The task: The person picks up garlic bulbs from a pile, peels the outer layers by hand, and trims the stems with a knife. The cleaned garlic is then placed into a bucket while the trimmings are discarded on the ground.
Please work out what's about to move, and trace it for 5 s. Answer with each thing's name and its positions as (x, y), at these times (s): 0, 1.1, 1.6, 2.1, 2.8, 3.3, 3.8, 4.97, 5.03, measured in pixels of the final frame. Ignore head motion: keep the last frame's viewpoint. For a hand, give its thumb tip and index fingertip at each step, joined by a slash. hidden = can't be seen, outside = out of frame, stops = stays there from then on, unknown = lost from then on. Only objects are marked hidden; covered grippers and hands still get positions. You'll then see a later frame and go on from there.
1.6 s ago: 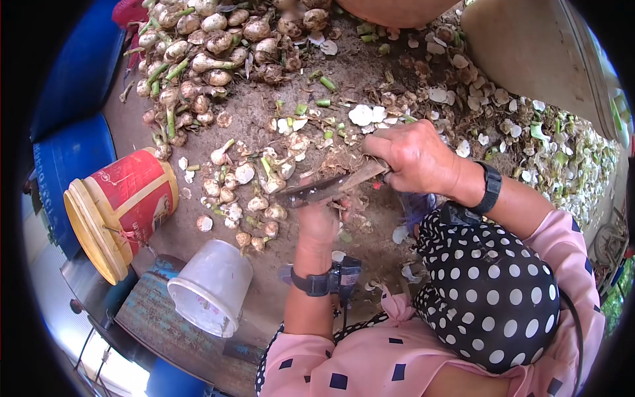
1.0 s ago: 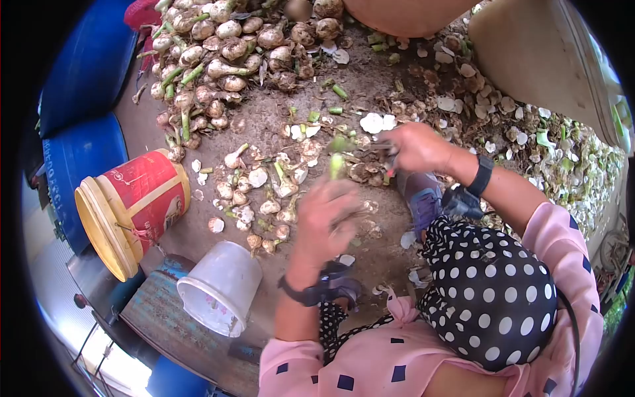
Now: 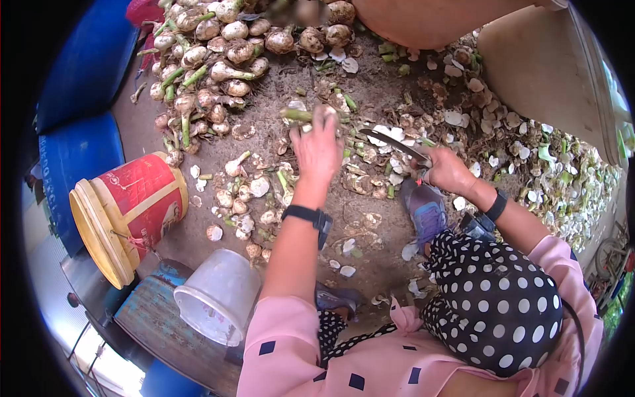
large curved knife: (399, 146) (398, 171) (363, 209) (448, 109) (415, 130) (419, 171) (438, 147) (392, 215) (431, 160)
muddy garlic bulb: (323, 118) (391, 192) (363, 193) (364, 244) hidden hidden hidden hidden hidden
muddy garlic bulb: hidden (320, 147) (320, 147) (320, 147) (312, 138) (348, 223) (398, 236) (401, 229) (404, 285)
left hand: (340, 140)/(332, 116) (395, 213)/(362, 155) (371, 207)/(363, 192) (371, 225)/(367, 215) (320, 146)/(306, 126) (336, 209)/(336, 184) (406, 229)/(363, 183) (388, 249)/(385, 223) (375, 270)/(364, 238)
right hand: (425, 176)/(417, 163) (414, 186)/(404, 167) (410, 197)/(410, 185) (461, 126)/(457, 105) (441, 158)/(433, 141) (421, 188)/(412, 166) (441, 214)/(433, 197) (429, 190)/(430, 175) (434, 175)/(432, 156)

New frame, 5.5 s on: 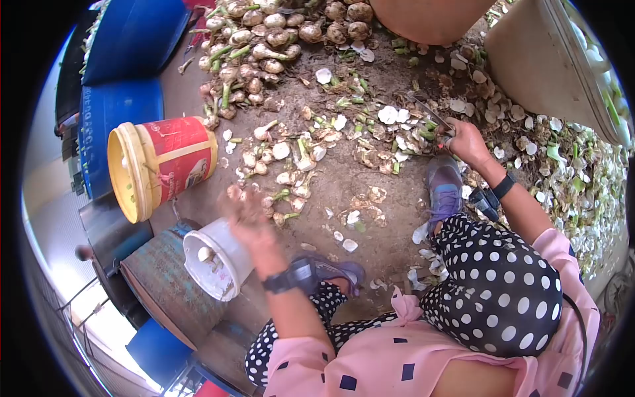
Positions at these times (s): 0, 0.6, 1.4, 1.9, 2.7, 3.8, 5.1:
large curved knife: (435, 116) (474, 88) (436, 92) (378, 126) (382, 137) (448, 108) (441, 136)
large muddy garlic bulb: (311, 32) (311, 32) (308, 35) (387, 118) (379, 125) hidden hidden
garlic bulb with long stem: hidden hidden hidden (406, 91) (406, 91) (406, 91) (410, 158)
left hand: (229, 202)/(234, 188) (391, 74)/(380, 65) (328, 50)/(316, 39) (388, 134)/(387, 127) (387, 141)/(387, 128) (386, 114)/(379, 92) (409, 176)/(411, 146)
right hand: (449, 141)/(443, 126) (473, 113)/(472, 101) (451, 114)/(446, 99) (419, 132)/(417, 119) (424, 138)/(425, 126) (466, 134)/(461, 118) (445, 144)/(437, 127)

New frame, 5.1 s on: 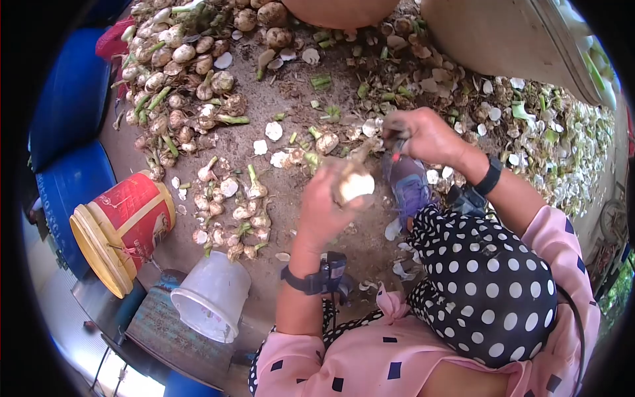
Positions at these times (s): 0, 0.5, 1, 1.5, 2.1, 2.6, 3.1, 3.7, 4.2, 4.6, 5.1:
large curved knife: (389, 137) (368, 124) (362, 121) (310, 180) (373, 59) (367, 122) (369, 105) (316, 168) (361, 140) (363, 126) (359, 118)
garlic bulb with long green stem: (206, 116) (206, 116) (221, 117) (318, 157) (363, 146) (254, 185) hidden hidden hidden hidden hidden
brownish garlic bulb: (235, 104) (235, 104) (235, 104) (235, 104) (235, 104) (235, 104) (246, 97) (324, 149) (335, 190) (249, 222) hidden
garlic bulb with short stem: (204, 91) (204, 91) (204, 91) (204, 91) (204, 91) (204, 91) (204, 91) (204, 91) (204, 91) (204, 91) (225, 114)
left hand: (360, 198)/(354, 164) (241, 179)/(226, 159) (245, 130)/(233, 121) (328, 197)/(335, 184) (320, 143)/(291, 117) (278, 187)/(273, 170) (244, 108)/(234, 90) (333, 175)/(336, 167) (354, 196)/(348, 179) (243, 170)/(236, 151) (223, 106)/(222, 100)
right hand: (396, 145)/(382, 127) (397, 147)/(388, 137) (386, 134)/(372, 120) (370, 160)/(363, 146) (369, 121)/(360, 113) (393, 142)/(381, 128) (387, 129)/(384, 121) (369, 146)/(364, 133) (369, 155)/(351, 132) (390, 146)/(382, 137) (379, 135)/(372, 122)

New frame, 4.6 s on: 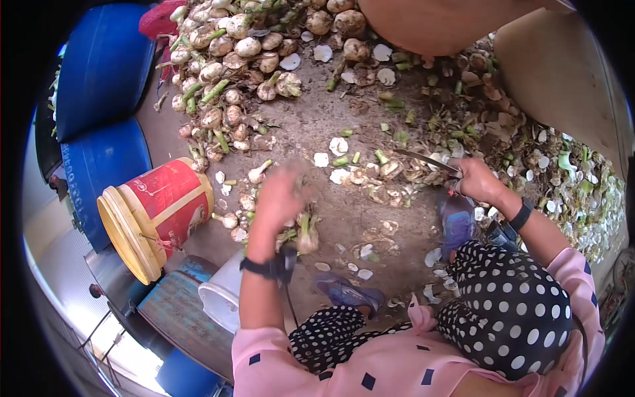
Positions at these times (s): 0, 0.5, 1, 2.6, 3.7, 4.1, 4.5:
large curved knife: (432, 162) (432, 155) (429, 134) (467, 111) (457, 161) (455, 148) (466, 144)
garlic bulb with short stem: (266, 90) (293, 122) (386, 202) (435, 163) (373, 263) hidden hidden
left hand: (308, 186)/(302, 164) (294, 115)/(290, 107) (403, 205)/(393, 181) (436, 175)/(422, 147) (373, 247)/(367, 218) (389, 184)/(387, 168) (321, 185)/(298, 170)
right hand: (454, 186)/(448, 175) (448, 176)/(443, 161) (440, 190)/(437, 166) (459, 161)/(452, 154) (463, 176)/(461, 159) (474, 178)/(468, 157) (479, 179)/(475, 161)

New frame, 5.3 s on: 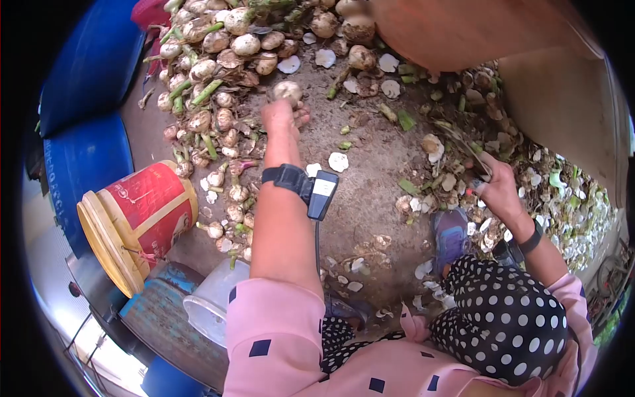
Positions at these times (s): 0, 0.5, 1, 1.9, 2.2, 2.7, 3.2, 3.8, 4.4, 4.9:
large curved knife: (468, 149) (416, 228) (471, 171) (450, 170) (446, 160) (433, 176) (420, 230) (496, 141) (440, 168) (442, 168)
large pale garlic bulb: (287, 93) (392, 194) (403, 260) (339, 226) (293, 182) stops
garlic bulb with thin stem: hidden hidden hidden hidden (200, 125) (342, 173) (414, 206) (453, 238) (343, 243) hidden
garlic bulb with green stem: hidden hidden hidden hidden hidden (238, 117) (238, 117) (238, 117) (238, 117) (248, 109)
left hand: (296, 94)/(297, 97) (402, 226)/(406, 209) (397, 270)/(425, 244) (335, 225)/(339, 207) (223, 129)/(204, 134) (367, 192)/(357, 164) (419, 229)/(413, 208) (446, 232)/(452, 196) (354, 240)/(353, 216) (255, 119)/(234, 112)
right hand: (471, 183)/(470, 166) (460, 221)/(463, 210) (474, 181)/(474, 164) (460, 200)/(453, 182) (457, 190)/(450, 175) (456, 205)/(448, 189) (459, 222)/(464, 213) (477, 196)/(471, 181) (460, 191)/(453, 172) (462, 191)/(454, 170)

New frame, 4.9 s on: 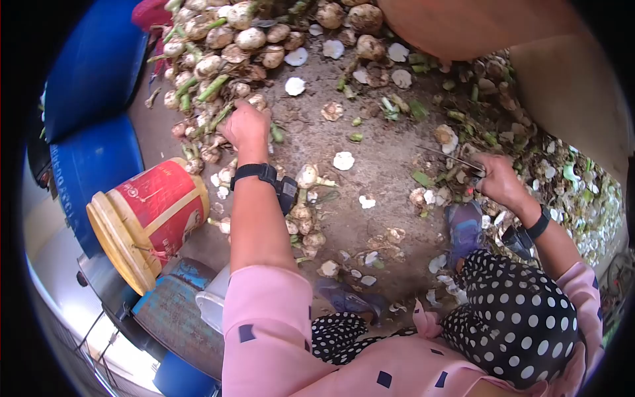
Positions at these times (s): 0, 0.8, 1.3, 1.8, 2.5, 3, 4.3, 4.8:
large curved knife: (456, 160) (426, 230) (432, 239) (469, 145) (453, 152) (406, 212) (415, 194) (446, 152)
garlic bulb with green stem: (256, 103) (412, 197) (414, 212) (443, 217) hidden hidden hidden hidden
small garlic bulb: hidden (304, 150) (304, 150) (304, 150) (276, 134) (394, 193) (405, 216) (345, 179)
round garlic bulb with green stem: hidden (302, 127) (302, 127) (302, 127) (272, 113) (321, 129) stops
left hand: (263, 113)/(242, 107) (420, 224)/(414, 210) (426, 240)/(424, 223) (423, 202)/(420, 182) (287, 139)/(257, 130) (399, 219)/(402, 205) (403, 202)/(409, 193) (274, 126)/(257, 105)
right hand: (478, 183)/(469, 161) (471, 221)/(471, 210) (476, 215)/(478, 207) (459, 210)/(453, 194) (472, 175)/(466, 161) (457, 206)/(447, 191) (453, 197)/(447, 182) (468, 177)/(458, 160)

